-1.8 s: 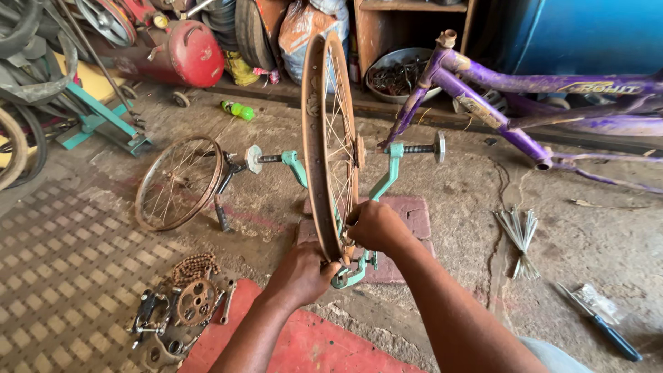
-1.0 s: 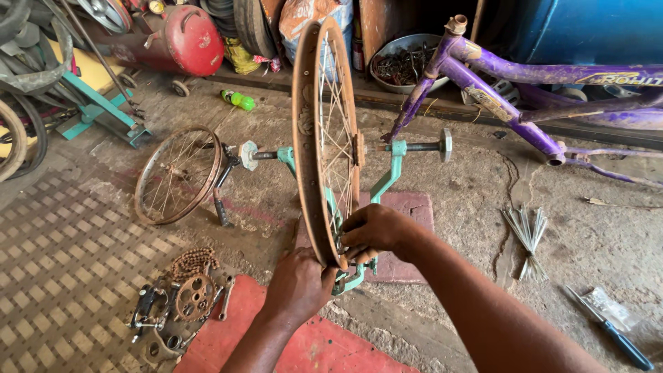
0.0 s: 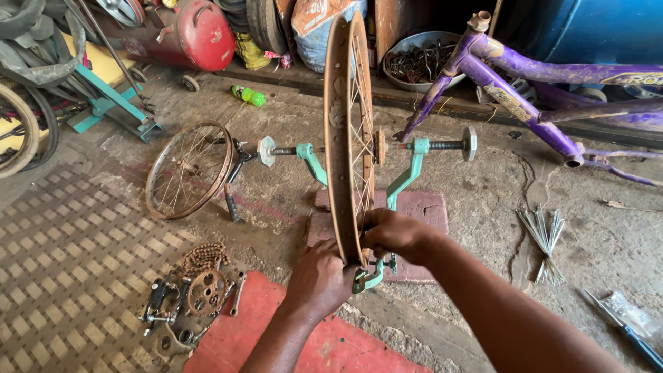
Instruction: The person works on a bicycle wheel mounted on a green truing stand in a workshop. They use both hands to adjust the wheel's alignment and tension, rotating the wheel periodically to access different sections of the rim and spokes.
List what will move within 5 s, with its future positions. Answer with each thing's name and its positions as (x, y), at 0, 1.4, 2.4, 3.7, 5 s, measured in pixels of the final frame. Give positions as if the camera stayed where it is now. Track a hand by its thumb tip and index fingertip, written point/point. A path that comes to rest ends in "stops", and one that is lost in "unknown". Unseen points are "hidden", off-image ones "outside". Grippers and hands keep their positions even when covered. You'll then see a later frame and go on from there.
left hand: (358, 270)/(359, 260) (353, 258)/(336, 259) (354, 258)/(334, 260) (346, 258)/(334, 257) (353, 258)/(335, 255)
right hand: (356, 247)/(348, 241) (361, 231)/(366, 244) (373, 236)/(385, 236) (374, 241)/(382, 233) (379, 231)/(380, 236)

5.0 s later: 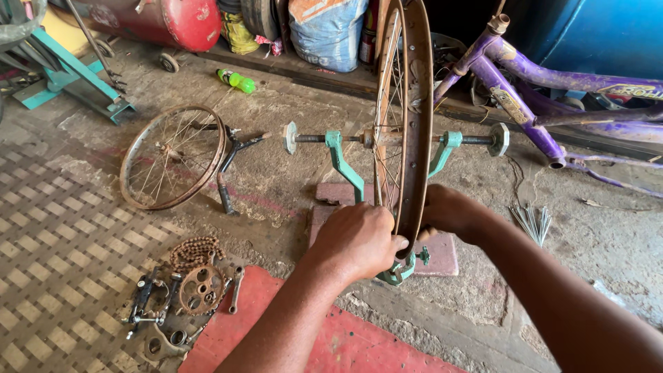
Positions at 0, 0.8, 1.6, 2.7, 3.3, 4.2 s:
rusty spoked bicycle wheel: (403, 128) (403, 128) (403, 129) (398, 132) (390, 126) (386, 128)
small metal spoke wrench: hidden hidden hidden (435, 225) (402, 219) hidden
left hand: (403, 246)/(379, 244) (389, 247)/(378, 245) (409, 248)/(386, 247) (363, 263)/(363, 258) (389, 256)/(382, 255) (390, 262)/(390, 256)
right hand: (407, 221)/(406, 226) (406, 228)/(411, 228) (410, 207)/(410, 202) (427, 229)/(423, 225) (407, 224)/(402, 217) (390, 231)/(389, 227)

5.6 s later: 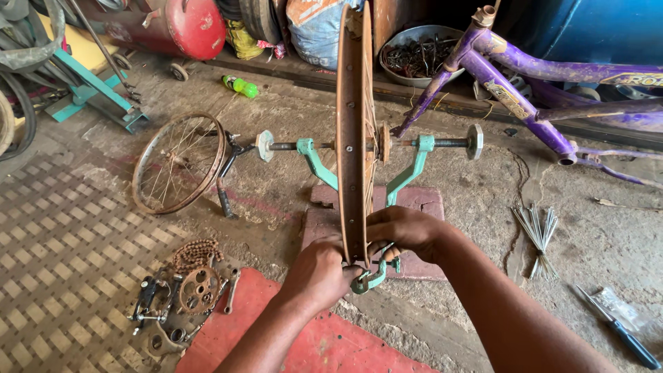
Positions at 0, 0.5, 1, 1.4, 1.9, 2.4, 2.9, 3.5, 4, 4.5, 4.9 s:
rusty spoked bicycle wheel: (356, 137) (363, 134) (358, 138) (353, 142) (368, 138) stops
left hand: (359, 268)/(358, 257) (356, 265)/(356, 256) (357, 249)/(342, 255) (355, 223)/(334, 239) (377, 271)/(349, 264) (355, 272)/(360, 259) (348, 257)/(355, 254) (346, 258)/(353, 245) (351, 256)/(355, 252) (353, 261)/(359, 253) (365, 268)/(366, 258)
right hand: (364, 238)/(357, 242) (371, 234)/(365, 238) (377, 239)/(377, 237) (376, 236)/(379, 237) (371, 239)/(370, 240) (371, 234)/(370, 240) (361, 235)/(359, 225) (374, 233)/(378, 225) (374, 240)/(392, 237) (378, 245)/(375, 244) (377, 240)/(383, 243)

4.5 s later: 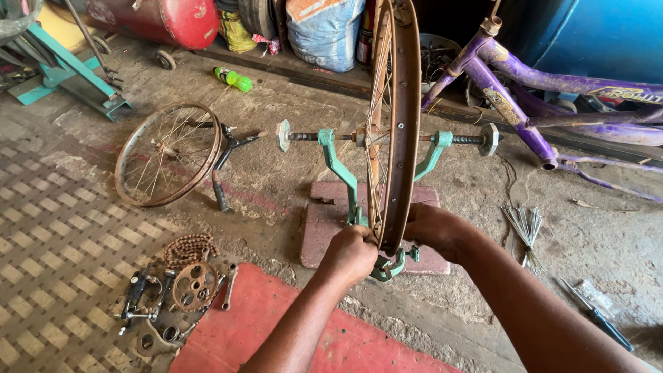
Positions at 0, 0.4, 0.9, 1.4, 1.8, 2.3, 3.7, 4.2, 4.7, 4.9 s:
rusty spoked bicycle wheel: (394, 130) (394, 129) (394, 130) (395, 129) (394, 136) (391, 132) (394, 139) (389, 135) (390, 138) (390, 144)
left hand: (369, 250)/(372, 243) (386, 255)/(385, 246) (378, 259)/(377, 233) (373, 255)/(379, 235) (384, 253)/(374, 227) (386, 259)/(380, 250) (379, 263)/(374, 261) (377, 262)/(373, 257) (379, 264)/(371, 264) (389, 234)/(365, 244)
right hand: (392, 235)/(388, 234) (395, 229)/(399, 233) (387, 226)/(385, 235) (389, 235)/(392, 226) (389, 227)/(402, 231) (393, 226)/(388, 229) (375, 231)/(388, 223) (393, 227)/(389, 225) (390, 224)/(392, 225) (390, 231)/(388, 225)

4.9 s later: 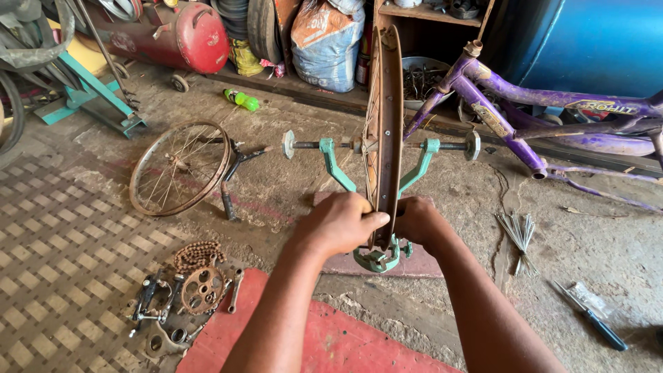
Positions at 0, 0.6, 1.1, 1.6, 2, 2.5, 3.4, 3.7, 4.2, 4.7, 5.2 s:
small metal spoke wrench: hidden hidden hidden hidden hidden hidden hidden (408, 211) (418, 221) (420, 222) (424, 231)
left hand: (384, 219)/(363, 230) (386, 219)/(365, 226) (386, 226)/(364, 234) (386, 226)/(365, 232) (385, 224)/(367, 230) (385, 226)/(364, 231) (393, 222)/(370, 225) (393, 191)/(375, 198) (356, 244)/(357, 236) (363, 245)/(365, 234) (385, 239)/(369, 234)
right hand: (386, 224)/(385, 219) (388, 219)/(384, 222) (389, 219)/(391, 224) (388, 223)/(384, 226) (391, 214)/(390, 220) (385, 220)/(388, 213) (389, 222)/(385, 228) (410, 201)/(406, 200) (413, 209)/(410, 206) (415, 207)/(412, 207) (418, 213)/(414, 212)

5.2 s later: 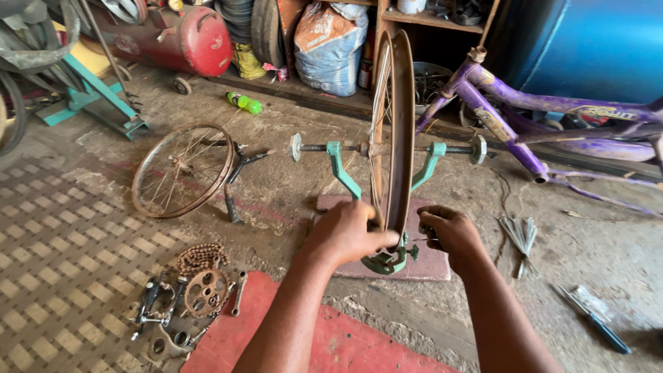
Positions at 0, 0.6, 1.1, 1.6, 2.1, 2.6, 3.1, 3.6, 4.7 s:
small metal spoke wrench: (429, 233) hidden hidden hidden (412, 209) (387, 222) (390, 221) (384, 222) (392, 224)
left hand: (394, 240)/(377, 235) (387, 237)/(380, 241) (341, 255)/(352, 240) (349, 253)/(357, 233) (383, 255)/(375, 252) (385, 244)/(383, 235) (381, 249)/(381, 242) (376, 251)/(370, 252) (385, 244)/(373, 242)
right hand: (423, 215)/(419, 214) (440, 233)/(440, 231) (443, 233)/(444, 232) (442, 235)/(442, 236) (416, 208)/(412, 196) (391, 221)/(386, 215) (396, 221)/(390, 216) (386, 223)/(383, 217) (393, 218)/(391, 217)

